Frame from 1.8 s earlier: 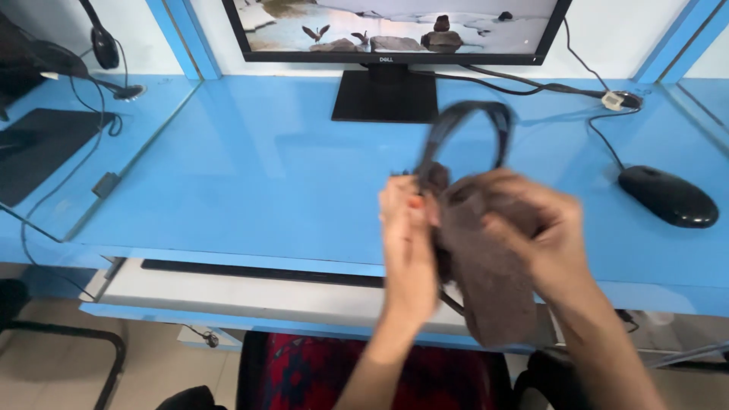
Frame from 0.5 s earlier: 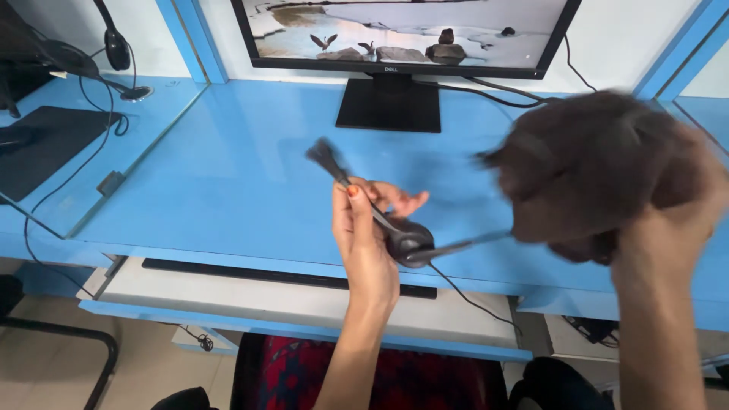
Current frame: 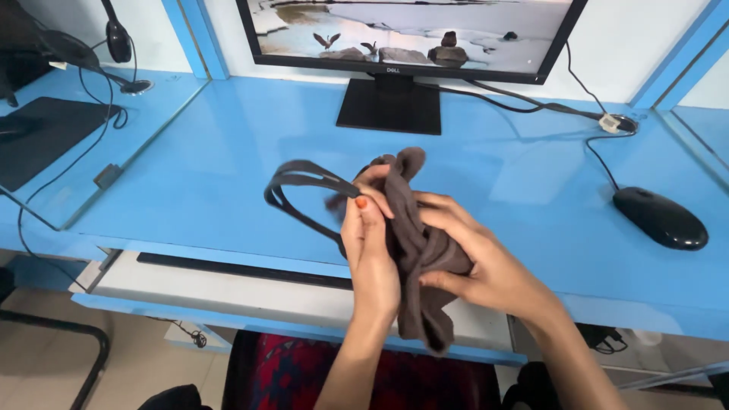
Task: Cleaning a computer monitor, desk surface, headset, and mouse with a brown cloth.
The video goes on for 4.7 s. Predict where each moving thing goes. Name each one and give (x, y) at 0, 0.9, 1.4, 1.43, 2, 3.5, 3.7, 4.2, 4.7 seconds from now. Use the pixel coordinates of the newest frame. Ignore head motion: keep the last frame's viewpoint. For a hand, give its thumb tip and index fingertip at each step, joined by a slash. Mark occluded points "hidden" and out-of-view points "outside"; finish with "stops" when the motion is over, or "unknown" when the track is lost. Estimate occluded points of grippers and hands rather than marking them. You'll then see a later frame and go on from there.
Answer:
black headset with microphone: (325, 194) (330, 182) (351, 149) (352, 149) (464, 161) (508, 194) (513, 199) (511, 208) (562, 215)
brown cloth: (419, 248) (433, 244) (511, 254) (512, 254) (538, 205) (514, 194) (464, 216) (436, 217) (488, 192)
left hand: (360, 199)/(386, 213) (334, 193)/(357, 191) (335, 193)/(366, 192) (338, 194)/(368, 193) (387, 196)/(419, 223) (436, 207)/(456, 199) (428, 216)/(442, 216) (381, 219)/(414, 194) (453, 222)/(468, 213)
right hand: (418, 283)/(406, 214) (432, 260)/(434, 207) (520, 260)/(506, 204) (527, 254)/(509, 203) (540, 187)/(534, 168) (504, 191)/(529, 160) (472, 235)/(462, 216) (443, 281)/(434, 247) (469, 217)/(480, 183)

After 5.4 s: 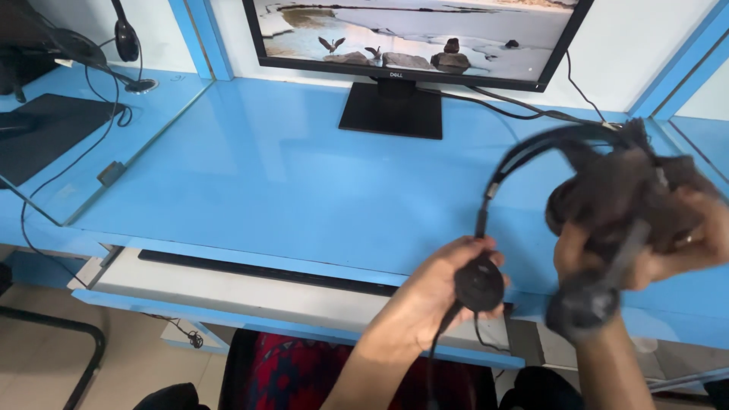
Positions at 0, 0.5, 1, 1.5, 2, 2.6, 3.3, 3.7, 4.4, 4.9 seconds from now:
black headset with microphone: (535, 222) (401, 193) (438, 166) (491, 214) (501, 261) (378, 241) (327, 230) (328, 237) (324, 238) (364, 196)
brown cloth: (627, 194) (643, 174) (538, 200) (619, 186) (582, 211) (486, 232) (512, 216) (437, 247) (518, 290) (444, 276)
left hand: (479, 241)/(493, 249) (391, 213)/(402, 213) (417, 217)/(426, 217) (446, 231)/(440, 240) (460, 268)/(459, 269) (423, 212)/(446, 224) (363, 201)/(385, 205) (385, 208)/(400, 208) (330, 210)/(349, 214) (333, 224)/(352, 223)
right hand: (591, 210)/(610, 198) (670, 190)/(678, 167) (523, 234)/(542, 196) (632, 179)/(634, 166) (645, 177)/(596, 169) (541, 190)/(493, 181) (488, 219)/(504, 178) (433, 297)/(427, 265) (496, 327)/(487, 289) (436, 298)/(432, 241)

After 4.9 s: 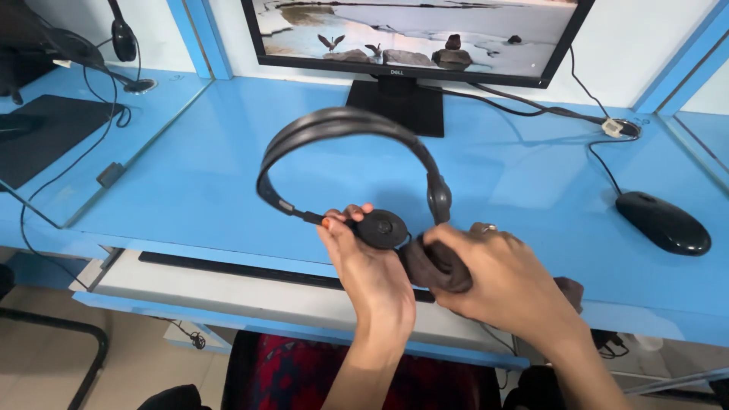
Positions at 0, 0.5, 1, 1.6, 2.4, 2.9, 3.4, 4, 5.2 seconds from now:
black headset with microphone: (359, 188) (396, 187) (407, 192) (407, 180) (386, 139) (446, 172) (406, 140) (441, 134) (449, 166)
brown cloth: (442, 268) (505, 276) (531, 187) (494, 210) (596, 178) (541, 224) (550, 246) (586, 234) (586, 234)
left hand: (328, 218)/(347, 216) (434, 207)/(438, 197) (432, 199)/(443, 191) (459, 208)/(450, 217) (439, 176)/(432, 170) (419, 144)/(438, 164) (436, 155)/(409, 160) (428, 145)/(431, 154) (469, 211)/(446, 178)
right hand: (434, 290)/(430, 232) (501, 301)/(465, 265) (506, 211)/(535, 161) (478, 247)/(492, 192) (623, 156)/(680, 133) (524, 180)/(558, 151) (505, 198)/(512, 164) (452, 219)/(452, 171) (511, 197)/(507, 163)

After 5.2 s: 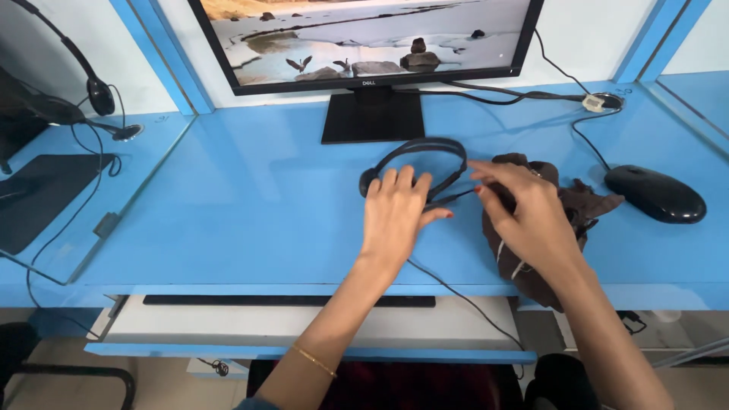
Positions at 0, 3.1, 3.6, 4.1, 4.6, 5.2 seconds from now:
black headset with microphone: (421, 171) (418, 175) (418, 175) (418, 175) (418, 175) (375, 165)
brown cloth: (544, 228) (544, 228) (544, 228) (544, 228) (534, 229) (478, 237)
right hand: (482, 193)/(472, 161) (479, 197)/(485, 159) (481, 195)/(485, 165) (484, 193)/(482, 166) (488, 211)/(516, 154) (443, 240)/(449, 194)

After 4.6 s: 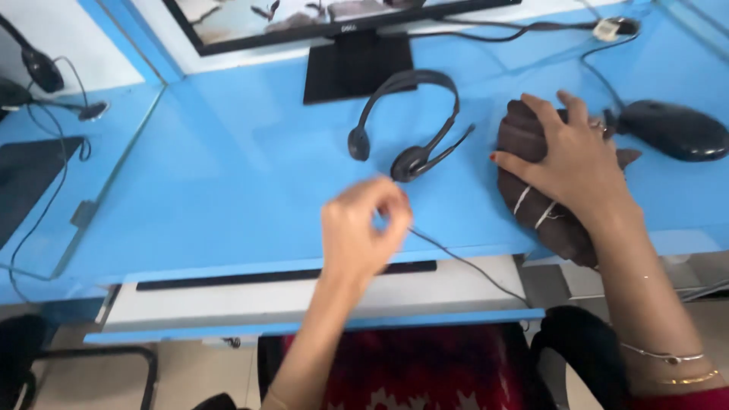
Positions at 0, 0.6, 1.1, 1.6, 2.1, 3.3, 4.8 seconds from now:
black headset with microphone: (408, 125) (368, 118) (355, 112) (380, 123) (381, 126) (371, 125) (371, 125)
brown cloth: (547, 182) (478, 195) (541, 174) (558, 176) (636, 154) (630, 146) (573, 112)
black wired mouse: (674, 130) (674, 130) (674, 130) (674, 130) (674, 130) (574, 108) (540, 82)
left hand: (405, 205)/(401, 209) (404, 149)/(390, 137) (375, 142)/(355, 136) (410, 158)/(397, 144) (421, 165)/(404, 143) (583, 89)/(585, 88) (513, 65)/(562, 67)
right hand: (493, 164)/(526, 98) (446, 198)/(452, 147) (493, 159)/(528, 108) (515, 163)/(531, 114) (607, 131)/(619, 74) (607, 107)/(661, 75) (577, 89)/(625, 29)

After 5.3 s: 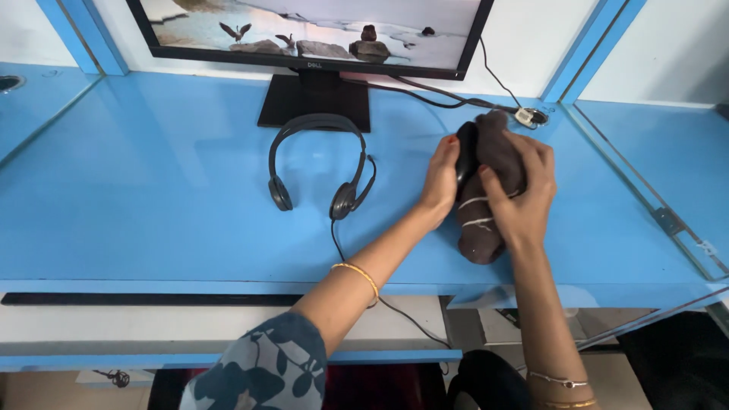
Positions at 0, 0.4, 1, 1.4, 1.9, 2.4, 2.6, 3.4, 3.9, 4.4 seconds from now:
brown cloth: (490, 188) (487, 194) (480, 192) (478, 187) (492, 190) (466, 190) (500, 193) (479, 192) (488, 192) (497, 195)
black wired mouse: (465, 154) (472, 162) (476, 160) (479, 159) (482, 157) (481, 171) (480, 176) (463, 168) (469, 169) (476, 173)
left hand: (457, 142)/(471, 139) (467, 150)/(481, 142) (456, 147)/(470, 140) (465, 144)/(481, 146) (466, 151)/(476, 152) (448, 146)/(459, 156) (478, 160)/(483, 168) (466, 141)/(454, 178) (456, 133)/(476, 159) (460, 139)/(467, 160)
right hand: (487, 170)/(508, 137) (478, 178)/(498, 138) (470, 182)/(483, 140) (492, 160)/(507, 133) (503, 169)/(518, 140) (466, 181)/(470, 146) (513, 172)/(525, 148) (485, 172)/(495, 144) (498, 168)/(512, 142) (505, 169)/(516, 145)

